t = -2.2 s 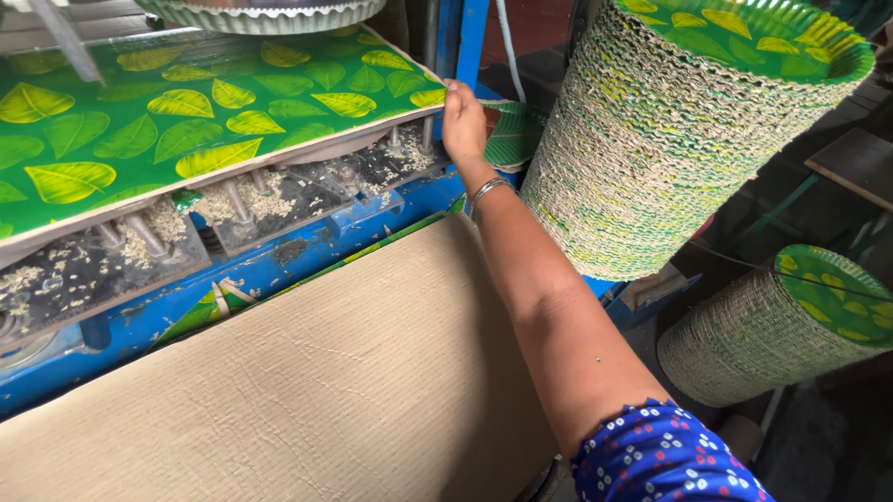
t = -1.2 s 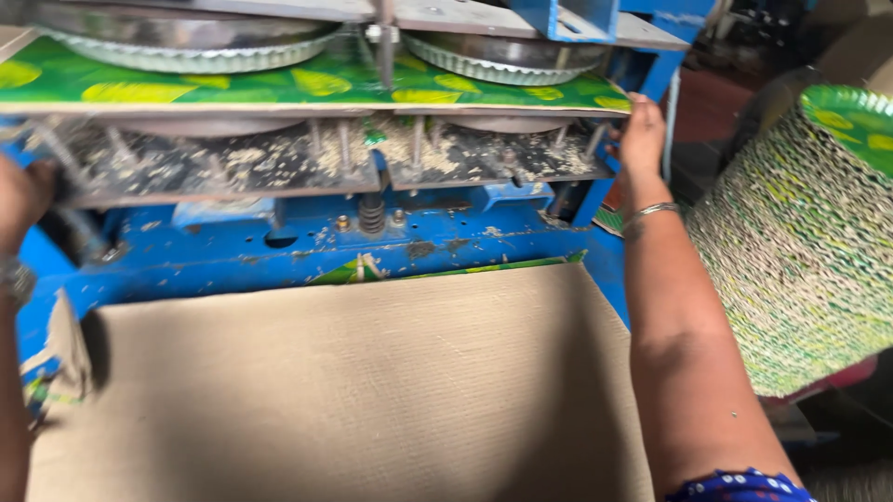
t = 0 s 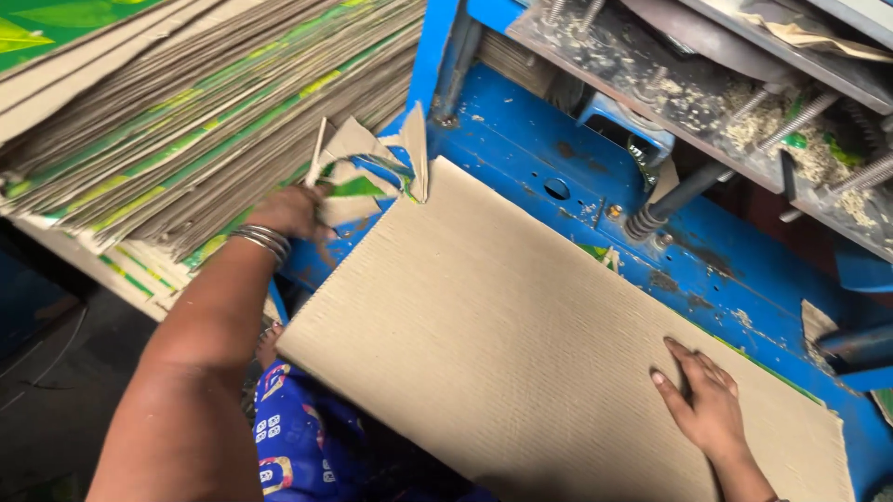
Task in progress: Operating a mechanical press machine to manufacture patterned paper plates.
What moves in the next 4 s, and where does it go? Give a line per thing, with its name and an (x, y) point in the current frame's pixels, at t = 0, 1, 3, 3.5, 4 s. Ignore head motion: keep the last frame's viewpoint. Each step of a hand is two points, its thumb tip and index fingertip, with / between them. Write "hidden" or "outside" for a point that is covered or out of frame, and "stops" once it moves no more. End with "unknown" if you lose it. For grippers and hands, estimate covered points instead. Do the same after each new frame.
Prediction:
crumpled brown and green paper scrap: (360, 167) (560, 177) (535, 171) stops
green leaf-print sheet with brown back: (558, 356) (558, 356) (550, 415) (548, 372) (618, 283)
left hand: (326, 244)/(329, 186) (582, 173)/(569, 157) (302, 279)/(320, 268) (128, 179)/(249, 198) (304, 218)/(288, 216)
right hand: (656, 376)/(671, 341) (641, 390)/(658, 355) unknown

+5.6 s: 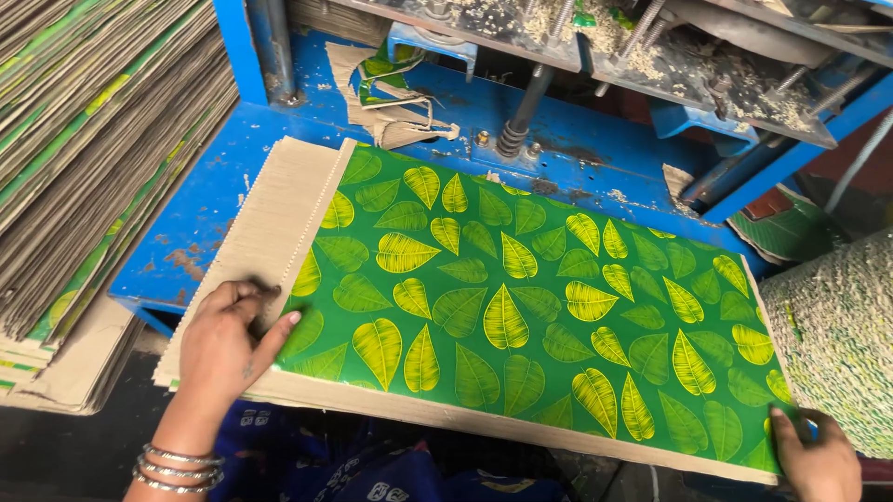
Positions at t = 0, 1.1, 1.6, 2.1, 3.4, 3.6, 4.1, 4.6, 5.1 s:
green leaf-print sheet with brown back: (523, 307) (647, 254) stops
green leaf-print offcut with round holes: hidden hidden (614, 19) (574, 46) (365, 248) (186, 112) (190, 128) stops
green leaf-print paper plate: hidden hidden hidden outside outside outside outside (731, 36) (722, 189)
right hand: (775, 412)/(811, 416) (660, 335)/(672, 308) (647, 332)/(662, 308) (641, 330)/(657, 307) (375, 266)/(373, 265) (330, 165)/(323, 160) (532, 128)/(539, 103) (677, 93)/(680, 87) (690, 308)/(691, 303)

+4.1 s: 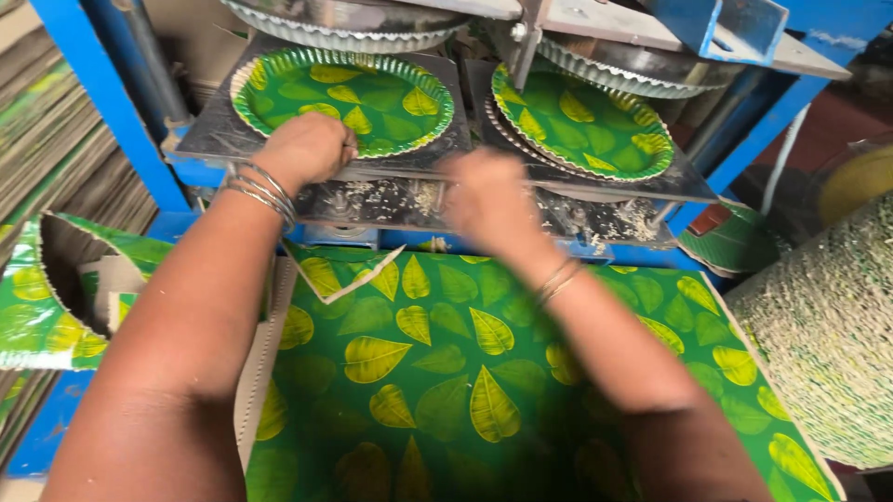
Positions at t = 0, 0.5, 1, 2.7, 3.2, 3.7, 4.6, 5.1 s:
green leaf-print sheet with brown back: (502, 376) (502, 376) (502, 376) (520, 320) (511, 396) (424, 302) (447, 99) (441, 103)
green leaf-print offcut with round holes: (84, 293) (84, 293) (84, 293) (106, 280) (222, 239) stops
green leaf-print paper plate: (343, 103) (346, 85) (364, 175) hidden hidden hidden hidden hidden
green leaf-print paper plate: (582, 123) (606, 111) (600, 322) hidden hidden hidden hidden hidden
left hand: (350, 152)/(349, 152) (323, 115)/(321, 112) (247, 214)/(249, 207) (256, 333)/(224, 323) outside/(219, 431) outside (228, 124)/(187, 104) (229, 126)/(184, 107)
right hand: (448, 211)/(449, 186) (584, 144)/(586, 139) (626, 390)/(624, 390) (798, 403)/(826, 397) unknown

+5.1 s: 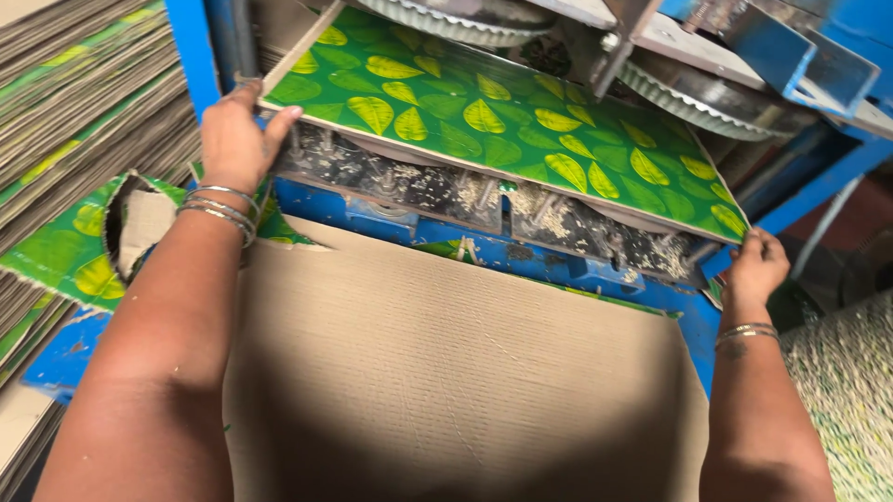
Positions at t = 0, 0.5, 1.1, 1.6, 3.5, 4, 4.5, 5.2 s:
green leaf-print sheet with brown back: (502, 125) (499, 113) (478, 107) (485, 110) (490, 114) (492, 97) outside outside
left hand: (299, 110)/(259, 83) (291, 108)/(251, 83) (270, 128)/(264, 124) (271, 152)/(235, 105) unknown
right hand: (756, 230)/(751, 228) (757, 230)/(748, 226) (757, 230)/(746, 226) (763, 228)/(748, 224) (766, 229)/(752, 222) (783, 214)/(768, 210) (790, 202)/(786, 201) (122, 364)/(51, 331)

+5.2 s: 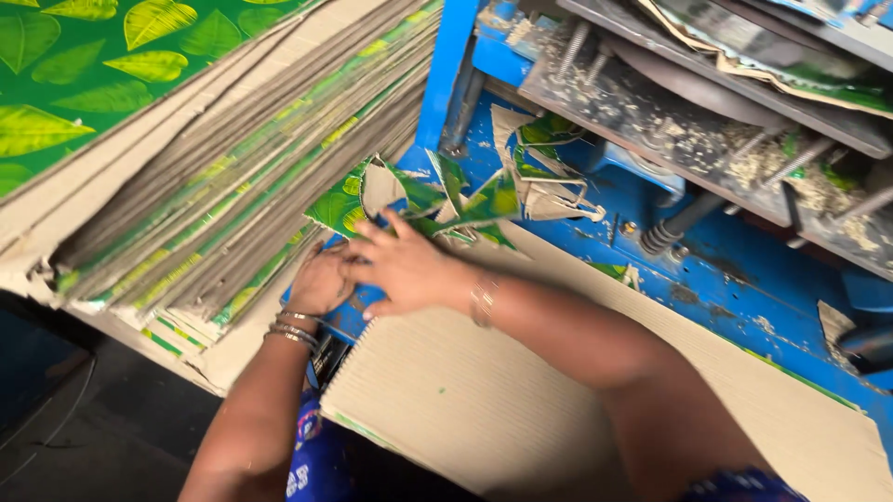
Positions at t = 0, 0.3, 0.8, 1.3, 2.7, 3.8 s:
green leaf-print offcut with round holes: (405, 202) (429, 196) (566, 176) (555, 196) (555, 196) hidden
brown cardboard sheet: (544, 397) (544, 397) (544, 397) (591, 393) (573, 450) (595, 375)
left hand: (358, 270)/(362, 250) (337, 251)/(339, 248) (342, 240)/(335, 233) (434, 205)/(426, 173) (345, 410)/(321, 342) (328, 370)/(321, 366)
right hand: (375, 312)/(340, 270) (405, 240)/(386, 221) (574, 143)/(571, 124) (491, 352)/(481, 289) (418, 396)/(405, 336) (768, 466)/(804, 463)

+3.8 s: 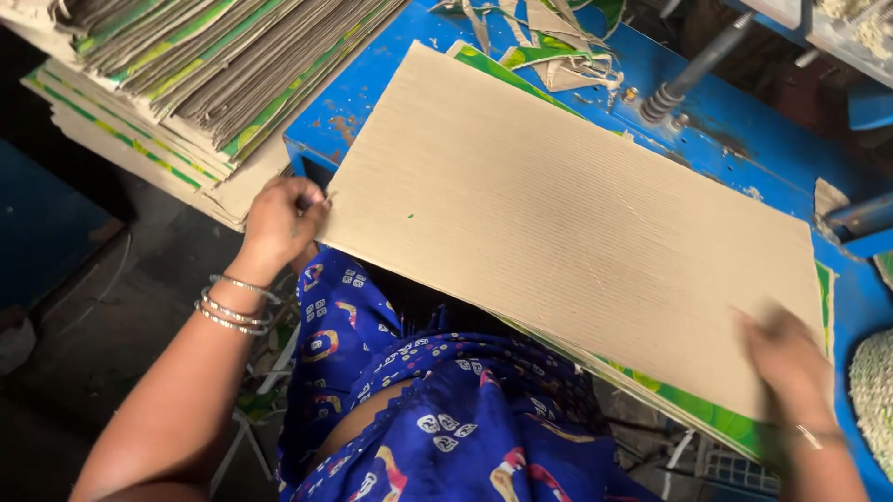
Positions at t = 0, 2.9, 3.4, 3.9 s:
brown cardboard sheet: (579, 237) (856, 325) stops
glossy green leaf-print sheet: hidden hidden (392, 207) (604, 285)
right hand: (730, 320)/(764, 321) (663, 299)/(679, 293) (629, 249)/(636, 209) (762, 426)/(736, 369)

